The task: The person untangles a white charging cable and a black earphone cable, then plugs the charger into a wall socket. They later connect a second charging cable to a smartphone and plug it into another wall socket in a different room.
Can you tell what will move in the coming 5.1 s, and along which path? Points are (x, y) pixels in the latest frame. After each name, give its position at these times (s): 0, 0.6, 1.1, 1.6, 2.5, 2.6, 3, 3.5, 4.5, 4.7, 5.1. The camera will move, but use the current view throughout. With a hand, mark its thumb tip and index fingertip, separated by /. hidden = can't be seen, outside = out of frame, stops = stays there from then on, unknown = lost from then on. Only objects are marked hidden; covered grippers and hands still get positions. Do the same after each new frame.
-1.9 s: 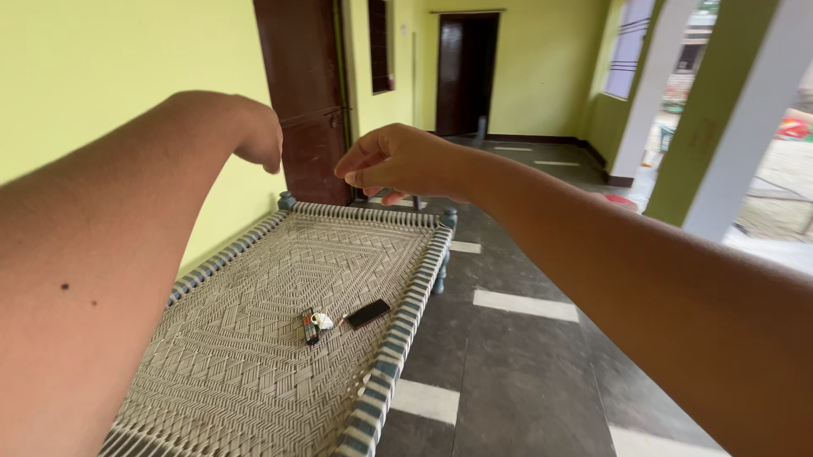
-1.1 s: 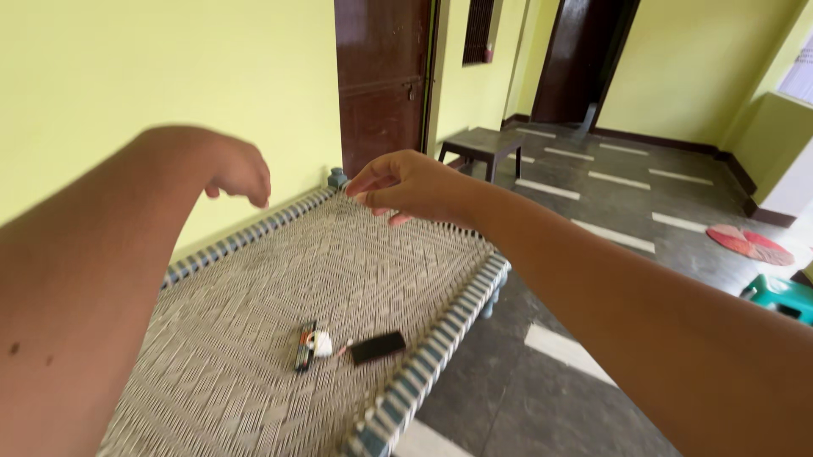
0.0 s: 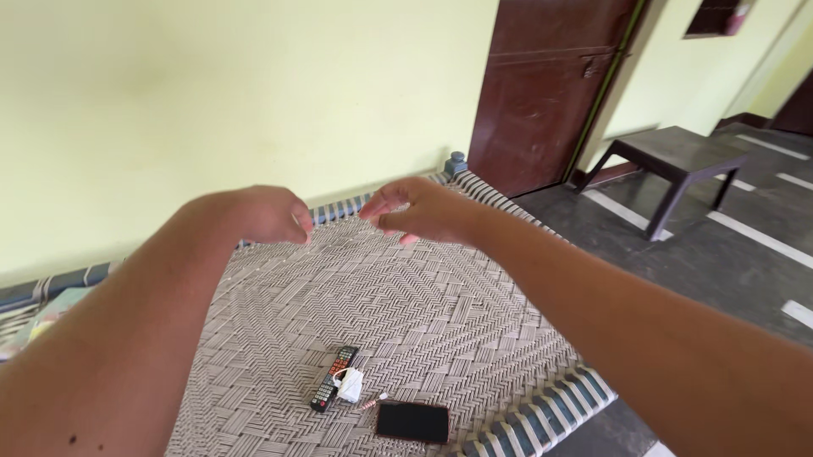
white charger with cable: (349, 385) (349, 385) (349, 385) (346, 386) (371, 316) (371, 297) (360, 217) (395, 149) (432, 150) (426, 155) (403, 168)
left hand: (302, 244)/(306, 231) (301, 261)/(304, 253) (327, 295)/(333, 288) (339, 367)/(343, 362) (367, 316)/(371, 321) (367, 290)/(369, 295) (345, 206)/(350, 210) (363, 135)/(372, 145) (385, 145)/(393, 164) (396, 169)/(391, 183) (352, 175)/(343, 179)
right hand: (376, 224)/(362, 215) (343, 240)/(333, 236) (339, 287)/(334, 286) (348, 404)/(363, 376) (359, 337)/(383, 308) (367, 321)/(386, 290) (420, 236)/(408, 216) (411, 146)/(396, 177) (428, 163)/(425, 132) (420, 170)/(424, 141) (403, 180)/(414, 144)

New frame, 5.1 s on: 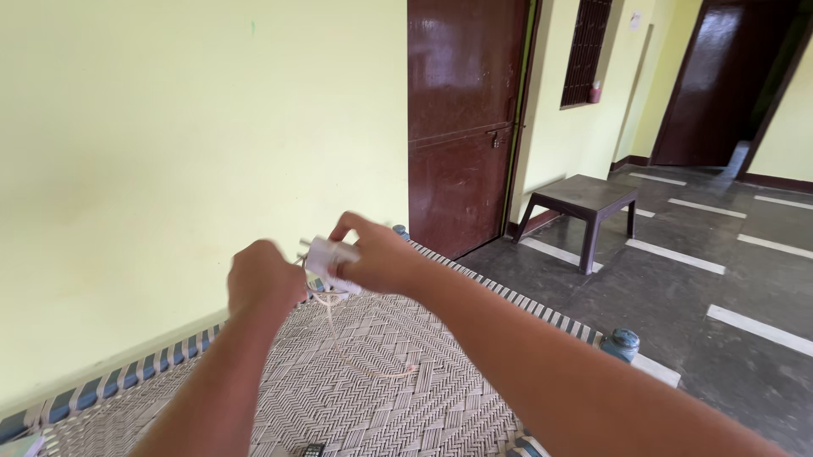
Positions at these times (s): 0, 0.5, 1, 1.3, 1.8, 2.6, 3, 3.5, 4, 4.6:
white charger with cable: (330, 261) (362, 220) (402, 251) (394, 232) (381, 272) (409, 284) (468, 252) (420, 285) (466, 244) (477, 306)
left hand: (291, 273)/(283, 278) (353, 252)/(365, 238) (278, 198)/(302, 202) (300, 295)/(301, 309) (382, 311)/(367, 257) (382, 236)/(384, 243) (317, 256)/(307, 269) (376, 248)/(381, 249) (371, 264)/(361, 278) (358, 237)/(362, 268)
right hand: (332, 271)/(338, 240) (373, 202)/(371, 210) (400, 224)/(411, 229) (405, 215)/(410, 209) (391, 247)/(385, 262) (392, 234)/(377, 263) (464, 202)/(461, 228) (376, 246)/(397, 233) (453, 206)/(452, 212) (443, 259)/(446, 289)

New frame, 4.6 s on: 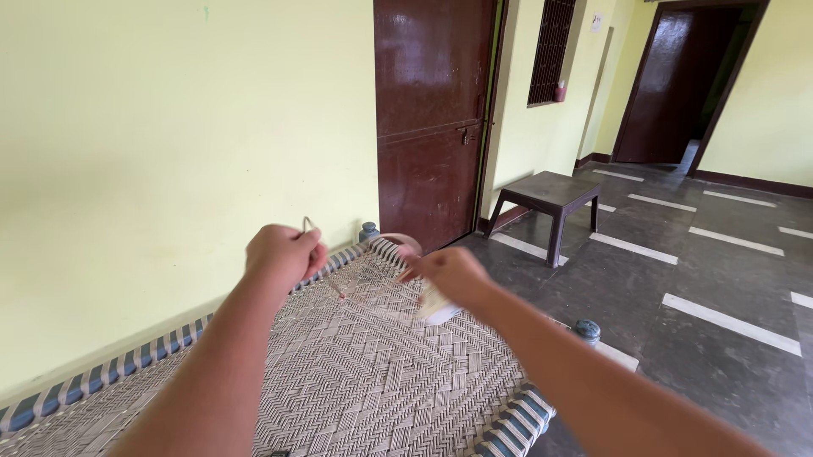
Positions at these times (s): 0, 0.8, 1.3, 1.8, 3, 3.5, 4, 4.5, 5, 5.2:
white charger with cable: (436, 305) (382, 276) (341, 269) (379, 282) (394, 368) (377, 393) outside (378, 454) (367, 394) (356, 337)
black smartphone in red case: hidden hidden hidden hidden outside outside outside outside (323, 423) (310, 366)
left hand: (315, 236)/(320, 267) (273, 224)/(277, 248) (288, 214)/(297, 217) (358, 263)/(352, 283) (312, 323)/(317, 327) (323, 413)/(318, 423) outside outside (292, 390)/(298, 405) (262, 325)/(269, 328)
right hand: (404, 256)/(408, 287) (401, 264)/(394, 249) (320, 289)/(331, 291) (363, 234)/(363, 247) (392, 355)/(393, 326) outside/(354, 434) outside outside outside/(362, 417) (340, 414)/(354, 360)

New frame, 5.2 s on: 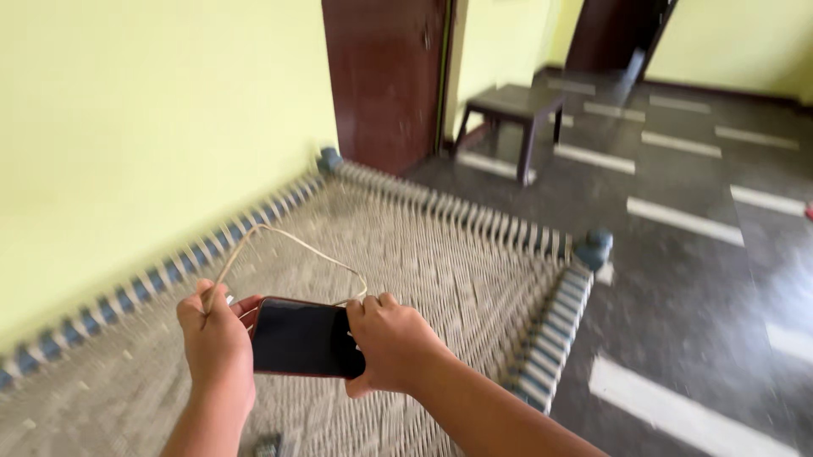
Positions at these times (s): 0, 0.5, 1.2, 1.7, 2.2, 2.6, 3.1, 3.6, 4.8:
white charger with cable: (361, 282) outside hidden hidden hidden hidden hidden hidden hidden
black smartphone in red case: (309, 339) outside hidden hidden hidden hidden hidden hidden hidden
left hand: (212, 284)/(224, 287) outside/(183, 31) unknown
right hand: (357, 390)/(363, 314) (323, 192)/(336, 58) outside unknown

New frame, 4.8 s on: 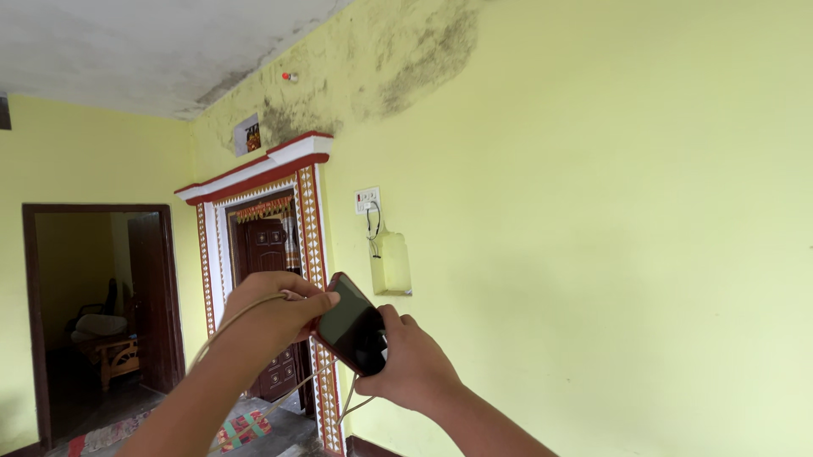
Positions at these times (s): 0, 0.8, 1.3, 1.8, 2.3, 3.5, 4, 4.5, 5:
white charger with cable: (349, 395) (322, 305) (314, 288) (320, 287) (326, 285) (311, 293) (237, 245) (209, 257) (196, 272)
black smartphone in red case: (354, 326) (332, 272) (325, 262) (327, 265) (330, 265) (316, 275) (265, 277) (239, 276) (226, 270)
left hand: (333, 296)/(325, 304) (323, 253)/(324, 247) (310, 246)/(312, 244) (305, 255)/(307, 255) (313, 256)/(310, 250) (304, 259)/(299, 266) (256, 259)/(252, 263) (229, 263)/(229, 269) (215, 265)/(222, 272)
right hand: (360, 392)/(381, 321) (330, 302)/(340, 273) (320, 286)/(332, 263) (329, 285)/(339, 257) (335, 283)/(342, 257) (316, 290)/(322, 275) (259, 291)/(265, 287) (241, 290)/(247, 274) (233, 281)/(235, 260)

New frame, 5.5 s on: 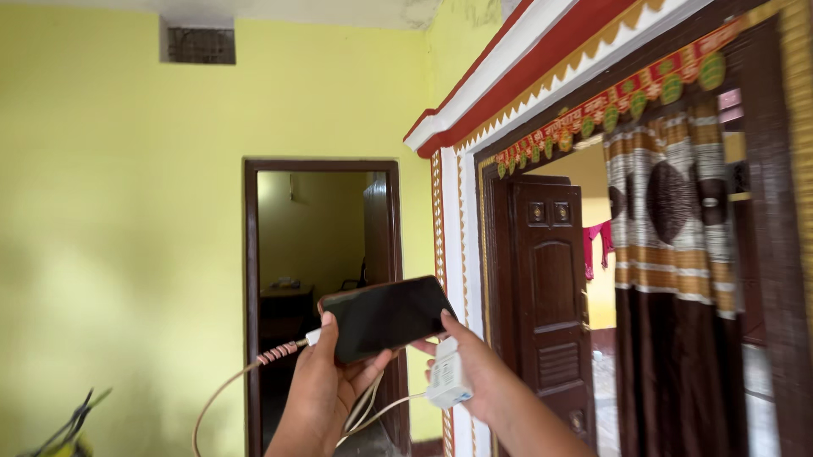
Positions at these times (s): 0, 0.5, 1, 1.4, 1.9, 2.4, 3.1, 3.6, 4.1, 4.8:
white charger with cable: (447, 378) (416, 302) (403, 284) (376, 276) (361, 267) (333, 254) (299, 248) (280, 250) (259, 251) (246, 245)
black smartphone in red case: (387, 317) (393, 276) (391, 268) (370, 261) (356, 259) (343, 257) (307, 249) (286, 251) (263, 251) (252, 250)
left hand: (325, 310)/(364, 324) (357, 275)/(378, 282) (372, 265)/(381, 281) (365, 270)/(365, 267) (358, 270)/(358, 264) (332, 250)/(329, 255) (296, 245)/(297, 246) (277, 247)/(278, 250) (258, 247)/(257, 251) (249, 242)/(243, 245)
right hand: (444, 313)/(432, 335) (430, 271)/(419, 281) (414, 263)/(407, 267) (391, 261)/(383, 261) (372, 260)/(365, 259) (356, 254)/(352, 256) (315, 245)/(309, 248) (291, 245)/(280, 247) (270, 246)/(258, 248) (256, 244)/(248, 247)

